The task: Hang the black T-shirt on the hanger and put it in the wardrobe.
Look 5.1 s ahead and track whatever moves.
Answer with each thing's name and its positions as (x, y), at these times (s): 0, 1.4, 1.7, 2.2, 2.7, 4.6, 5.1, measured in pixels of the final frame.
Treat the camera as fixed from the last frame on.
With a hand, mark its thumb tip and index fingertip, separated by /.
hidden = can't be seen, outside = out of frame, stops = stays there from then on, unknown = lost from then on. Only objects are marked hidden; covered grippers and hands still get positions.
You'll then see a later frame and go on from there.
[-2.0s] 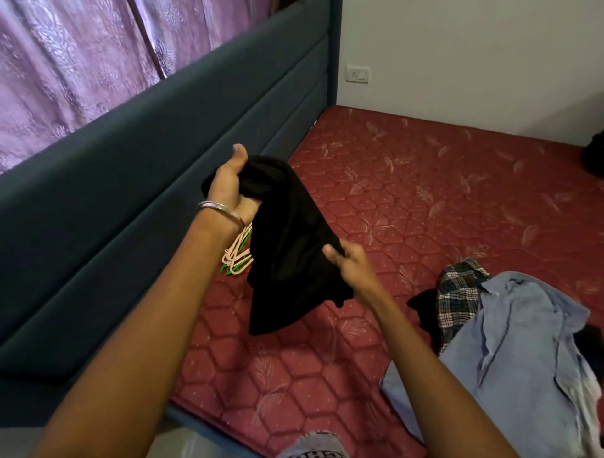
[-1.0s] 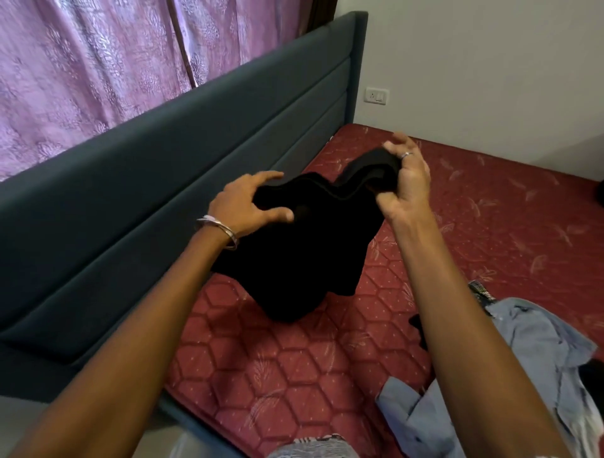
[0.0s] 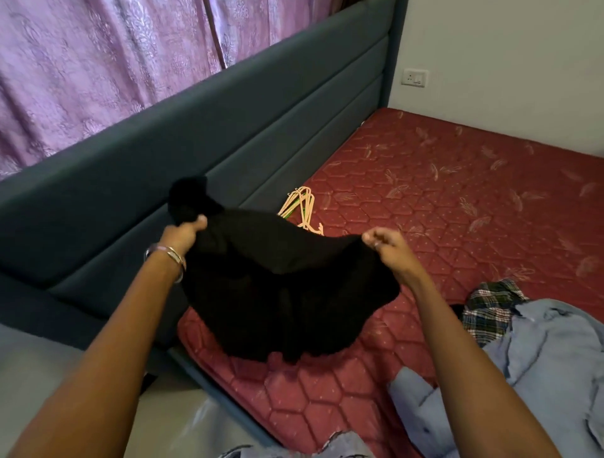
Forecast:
black T-shirt: (283, 283) (283, 284) (274, 293) (289, 244) (281, 275) (291, 310) (290, 309)
peach plastic hanger: (284, 218) (284, 218) (284, 218) (284, 218) (284, 218) (305, 195) (298, 193)
left hand: (213, 211)/(195, 229) (272, 218)/(292, 207) (282, 177)/(294, 161) (259, 267)/(251, 263) (228, 247)/(239, 252) (259, 269)/(254, 273) (253, 271)/(254, 271)
right hand: (364, 239)/(364, 247) (341, 231)/(339, 204) (282, 212)/(262, 157) (301, 124)/(307, 117) (355, 249)/(350, 247) (317, 226)/(316, 220) unknown

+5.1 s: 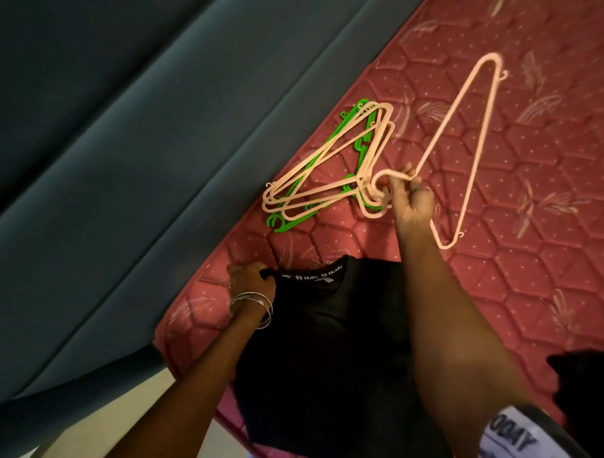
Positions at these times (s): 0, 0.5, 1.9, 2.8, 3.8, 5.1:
left hand: (270, 277)/(270, 270) (276, 269)/(282, 259) unknown

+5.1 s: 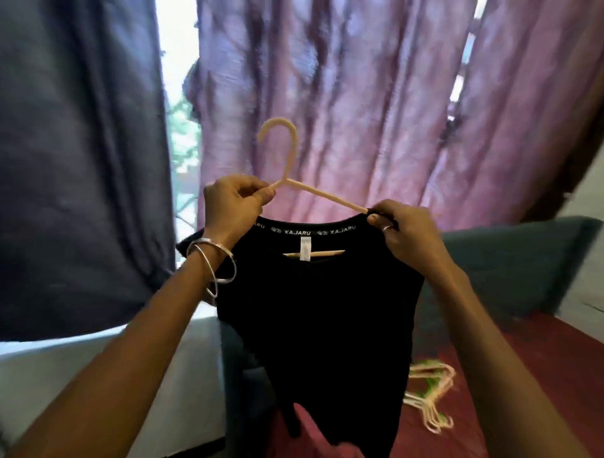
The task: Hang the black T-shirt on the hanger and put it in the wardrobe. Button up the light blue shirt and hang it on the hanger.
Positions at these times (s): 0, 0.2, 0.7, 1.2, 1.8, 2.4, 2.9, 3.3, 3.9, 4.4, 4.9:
black T-shirt: (326, 330) (168, 309) outside hidden hidden hidden hidden hidden hidden hidden hidden
peach plastic hanger: (297, 203) (131, 173) outside hidden hidden hidden hidden hidden hidden hidden hidden
left hand: (275, 189)/(269, 188) (97, 160)/(94, 161) outside unknown
right hand: (371, 216)/(368, 213) (229, 176)/(224, 176) outside unknown

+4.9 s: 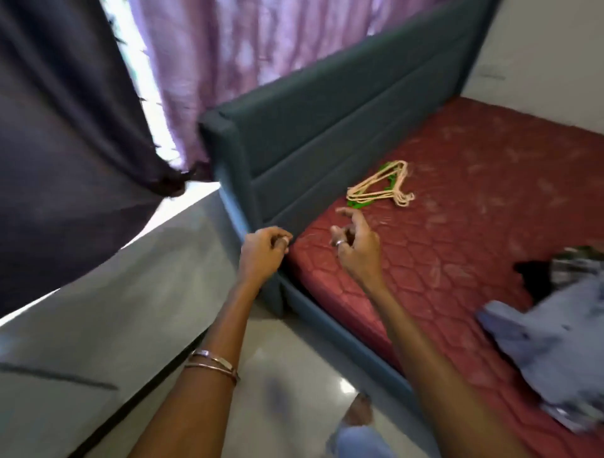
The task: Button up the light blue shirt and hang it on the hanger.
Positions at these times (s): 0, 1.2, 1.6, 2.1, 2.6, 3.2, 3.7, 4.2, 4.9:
light blue button-up shirt: (557, 345) outside outside outside (581, 259) (513, 158) (515, 106) (482, 208) (452, 231)
left hand: (283, 241)/(292, 240) (478, 262)/(490, 263) (546, 280)/(551, 285) outside (576, 228)/(574, 225) (511, 134)/(508, 141) (494, 31)/(500, 29) (440, 177)/(423, 177) (431, 157)/(423, 157)
right hand: (334, 229)/(335, 213) outside outside (595, 310)/(578, 305) (602, 241)/(587, 256) (514, 118)/(525, 122) outside (554, 225)/(556, 226) (557, 195)/(566, 204)

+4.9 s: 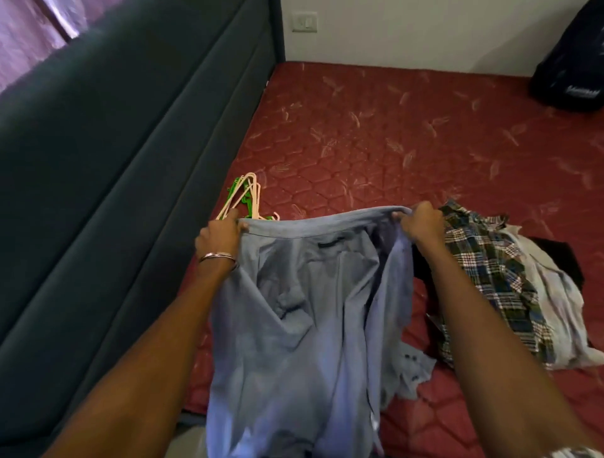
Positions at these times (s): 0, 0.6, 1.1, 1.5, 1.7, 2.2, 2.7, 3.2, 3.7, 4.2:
light blue button-up shirt: (307, 330) (305, 272) (305, 281) (305, 280) (303, 284) (309, 291) (314, 291) (319, 290) (317, 293) (314, 296)
left hand: (242, 222)/(234, 221) (276, 239)/(274, 231) (242, 337)/(230, 335) unknown
right hand: (395, 215)/(407, 223) (353, 242)/(356, 238) (360, 322)/(366, 329) (365, 313)/(366, 307) (328, 319)/(324, 317) (348, 370)/(348, 359) (350, 353)/(348, 355) (355, 346)/(355, 348) (334, 355)/(332, 350) (334, 354)/(330, 351)

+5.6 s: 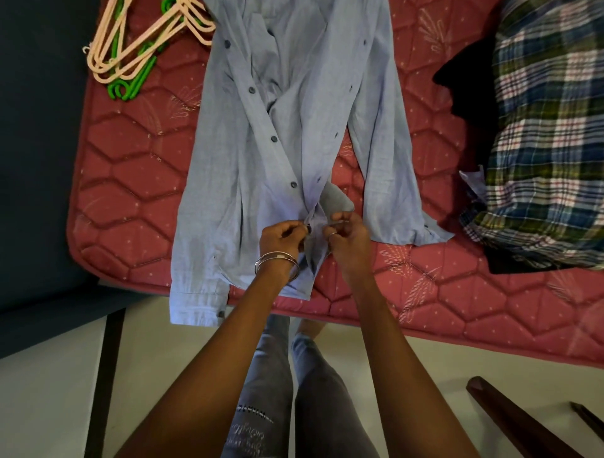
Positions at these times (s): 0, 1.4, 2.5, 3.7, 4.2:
light blue button-up shirt: (293, 146) (289, 145) (283, 136) stops
left hand: (302, 229)/(307, 226) (301, 244)/(298, 229) (290, 184)/(291, 185) (292, 182)/(296, 181) (294, 180)/(295, 183)
right hand: (328, 233)/(330, 223) (315, 225)/(327, 213) (301, 184)/(298, 178) (305, 189)/(308, 174) (301, 188)/(298, 179)

